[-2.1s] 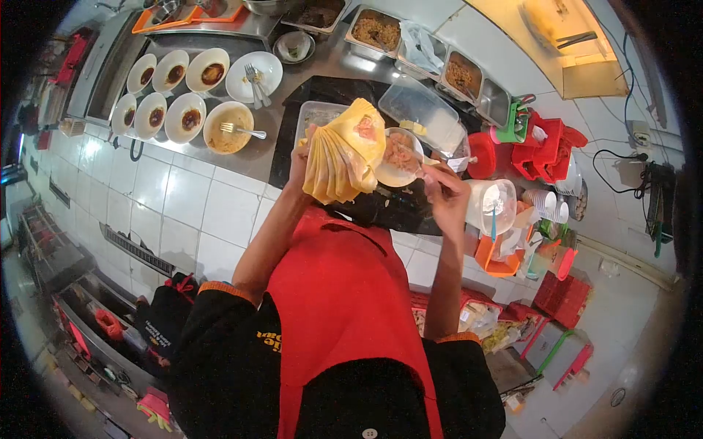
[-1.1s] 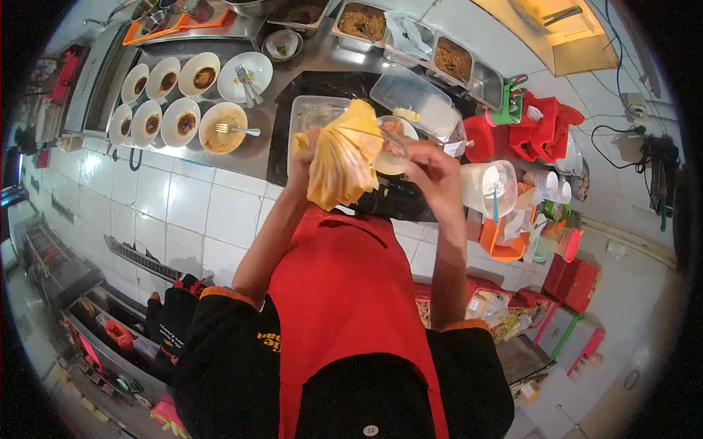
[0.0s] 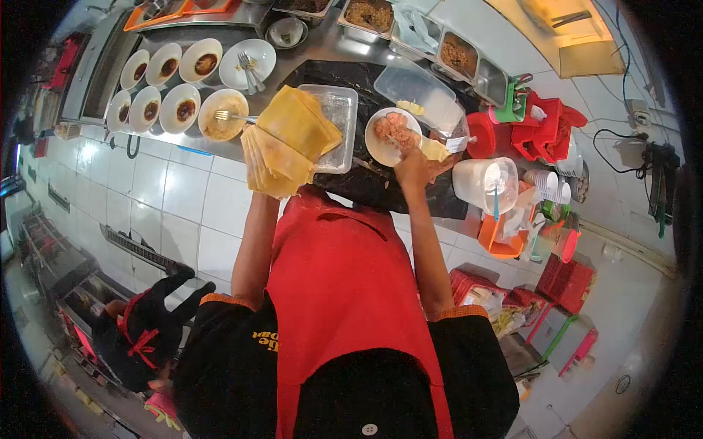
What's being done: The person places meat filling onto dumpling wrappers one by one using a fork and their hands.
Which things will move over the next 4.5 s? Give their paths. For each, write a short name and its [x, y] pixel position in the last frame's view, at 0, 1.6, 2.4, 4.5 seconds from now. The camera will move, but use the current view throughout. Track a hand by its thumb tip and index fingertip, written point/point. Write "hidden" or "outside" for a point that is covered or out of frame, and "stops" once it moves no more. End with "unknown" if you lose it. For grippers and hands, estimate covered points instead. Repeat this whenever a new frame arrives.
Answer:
stack of yellow dumpling wrappers: [290, 137] [321, 146] [334, 145] [296, 134]
metal fork: [406, 145] [394, 143] [394, 137] [408, 158]
bunch of folded filled dumplings: [271, 167] [307, 170] [318, 173] [277, 162]
left hand: [300, 149]/[278, 124] [279, 134]/[307, 128] [299, 140]/[323, 125] [292, 133]/[288, 117]
right hand: [405, 155]/[404, 152] [402, 162]/[397, 149] [414, 152]/[399, 139] [412, 163]/[410, 155]

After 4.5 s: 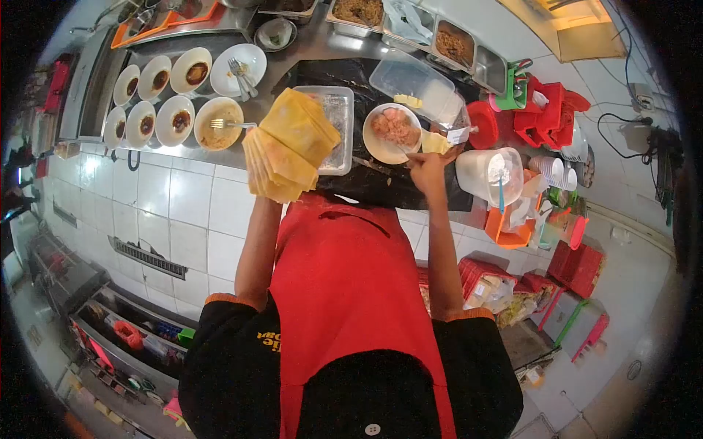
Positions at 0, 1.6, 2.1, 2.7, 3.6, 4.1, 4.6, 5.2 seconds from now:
stack of yellow dumpling wrappers: [291, 140] [323, 149] [323, 140] [314, 136] [307, 120] [269, 121] [313, 137] [315, 116]
metal fork: [409, 155] [396, 147] [395, 140] [387, 137] [335, 134] [378, 142] [408, 148] [402, 144]
bunch of folded filled dumplings: [274, 171] [305, 174] [306, 172] [298, 167] [311, 147] [298, 144] [310, 125] [310, 125]
left hand: [287, 140]/[281, 125] [281, 131]/[315, 126] [276, 128]/[314, 122] [275, 125]/[312, 115] [292, 116]/[310, 105] [250, 116]/[263, 106] [280, 132]/[303, 121] [293, 108]/[313, 99]
right hand: [413, 159]/[410, 151] [409, 163]/[399, 151] [412, 152]/[400, 140] [405, 149]/[395, 140] [309, 163]/[325, 122] [329, 141]/[347, 114] [405, 158]/[403, 148] [402, 151]/[402, 146]

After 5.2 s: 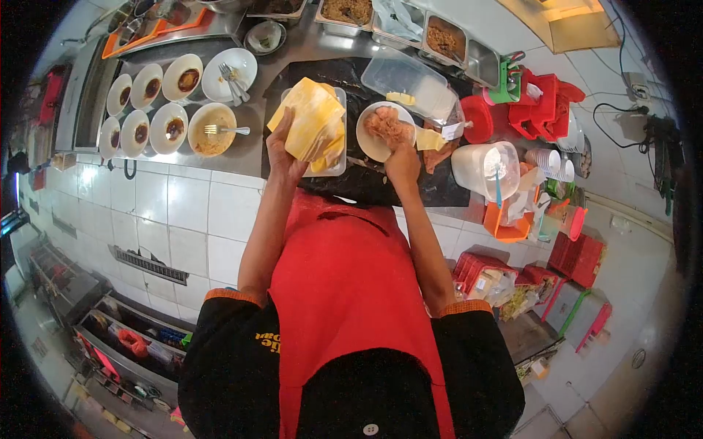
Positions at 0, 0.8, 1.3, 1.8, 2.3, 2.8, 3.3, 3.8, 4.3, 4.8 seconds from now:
stack of yellow dumpling wrappers: [306, 119] [352, 133] [343, 129] [341, 128] [356, 139] [305, 128] [307, 133] [306, 133] [301, 134] [306, 138]
metal fork: [395, 143] [382, 122] [385, 122] [383, 128] [397, 138] [410, 154] [396, 145] [389, 139] [394, 150] [392, 150]
left hand: [284, 111]/[304, 101] [341, 128]/[346, 121] [342, 135]/[344, 122] [320, 113]/[338, 111] [345, 128]/[353, 123] [279, 128]/[296, 114] [286, 131]/[301, 119] [282, 130]/[298, 121] [277, 131]/[294, 122] [284, 128]/[303, 124]
right hand: [396, 150]/[396, 145] [399, 135]/[394, 122] [409, 132]/[393, 118] [402, 138]/[388, 127] [377, 142]/[387, 133] [413, 159]/[411, 151] [402, 154]/[404, 154] [392, 148]/[392, 147] [398, 156]/[397, 151] [394, 160]/[390, 150]

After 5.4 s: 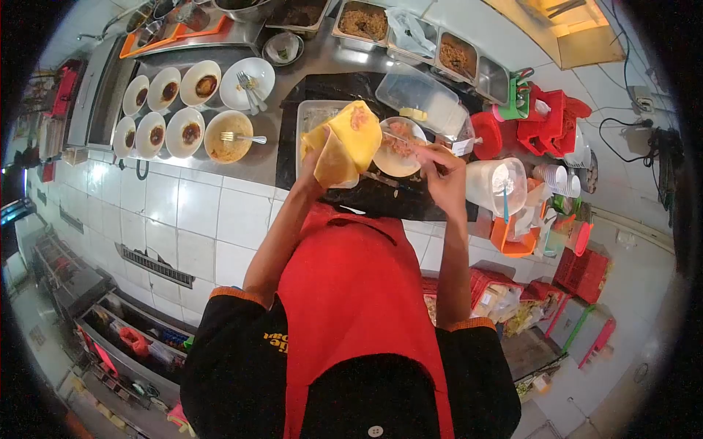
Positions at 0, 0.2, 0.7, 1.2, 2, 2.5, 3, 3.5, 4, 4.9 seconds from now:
stack of yellow dumpling wrappers: [347, 142] [353, 145] [344, 139] [357, 144] [313, 144] [316, 146] [356, 154] [351, 149] [337, 142] [301, 140]
metal fork: [411, 145] [400, 140] [395, 138] [375, 149] [409, 153] [404, 161] [391, 139] [399, 139] [404, 142] [410, 153]
left hand: [324, 129]/[346, 129] [334, 139]/[347, 135] [313, 126]/[346, 119] [339, 131]/[358, 132] [284, 137]/[308, 128] [290, 139]/[315, 133] [332, 135]/[357, 139] [327, 139]/[344, 134] [307, 132]/[335, 128] [268, 137]/[295, 123]
right hand: [423, 159]/[416, 144] [421, 154]/[407, 141] [415, 150]/[404, 138] [371, 155]/[379, 144] [407, 165]/[412, 157] [408, 167]/[407, 159] [409, 155]/[401, 144] [420, 152]/[405, 138] [421, 158]/[413, 143] [412, 161]/[410, 157]

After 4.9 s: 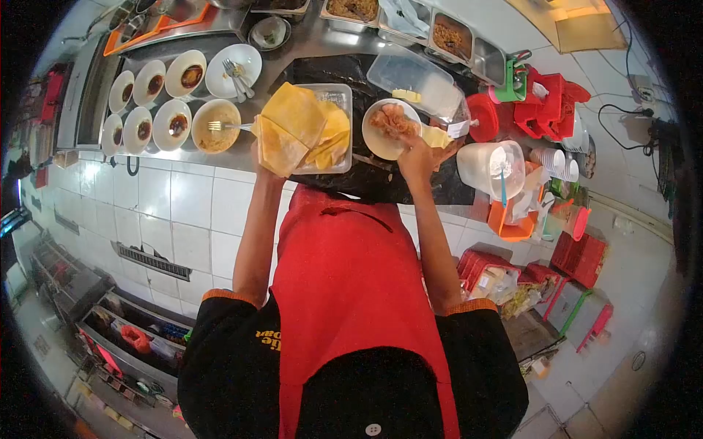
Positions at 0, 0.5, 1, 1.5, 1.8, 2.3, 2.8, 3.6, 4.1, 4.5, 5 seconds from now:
stack of yellow dumpling wrappers: [289, 126] [300, 134] [303, 136] [306, 136] [319, 140] [331, 127] [334, 134] [332, 127] [296, 126] [300, 132] [304, 133]
metal fork: [404, 136] [400, 137] [398, 142] [399, 147] [394, 139] [400, 131] [378, 124] [316, 158] [395, 130] stops
left hand: [255, 125]/[282, 108] [269, 129]/[295, 117] [272, 131]/[297, 121] [275, 130]/[301, 121] [296, 132]/[318, 130] [302, 121]/[328, 120] [304, 123]/[335, 122] [310, 117]/[342, 117] [265, 121]/[288, 110] [270, 128]/[293, 117] [273, 126]/[298, 118]
right hand: [406, 144]/[404, 140] [403, 146]/[403, 139] [405, 151]/[401, 146] [400, 156]/[401, 149] [408, 154]/[400, 145] [417, 151]/[406, 135] [402, 143]/[384, 127] [340, 170]/[342, 154] [400, 136]/[401, 130] [395, 143]/[398, 138] [393, 135]/[395, 132]

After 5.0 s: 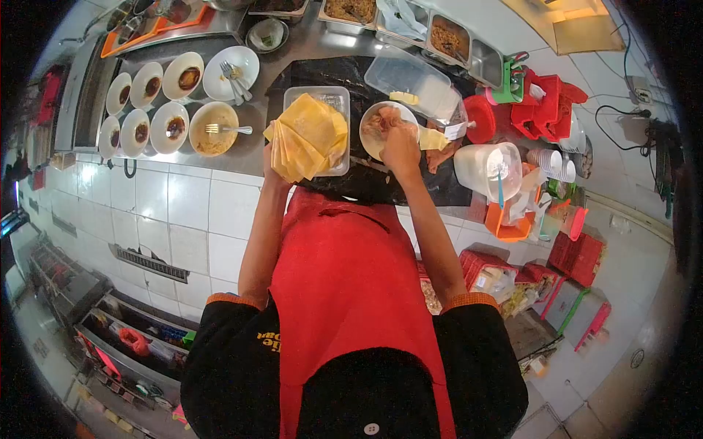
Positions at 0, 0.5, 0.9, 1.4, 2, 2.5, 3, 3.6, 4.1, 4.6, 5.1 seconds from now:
stack of yellow dumpling wrappers: [302, 136] [308, 143] [328, 139] [329, 138] [320, 129] [321, 130] [298, 138] [308, 142] [350, 140] [342, 143] [349, 141]
metal fork: [388, 131] [391, 140] [374, 124] [382, 123] [382, 126] [324, 168] [398, 141] [405, 145] [407, 138] [393, 129] [402, 131]
left hand: [271, 129]/[296, 121] [284, 131]/[311, 128] [300, 123]/[331, 121] [300, 128]/[324, 126] [294, 118]/[324, 114] [299, 128]/[320, 121] [265, 137]/[288, 126] [281, 134]/[303, 132] [327, 116]/[355, 125] [316, 125]/[344, 133] [319, 125]/[345, 131]
right hand: [391, 137]/[393, 135] [402, 151]/[393, 141] [395, 135]/[384, 121] [407, 136]/[386, 123] [397, 145]/[392, 131] [339, 182]/[331, 163] [401, 150]/[405, 135] [413, 156]/[405, 149] [425, 149]/[412, 135] [412, 139]/[395, 126] [418, 143]/[404, 126]

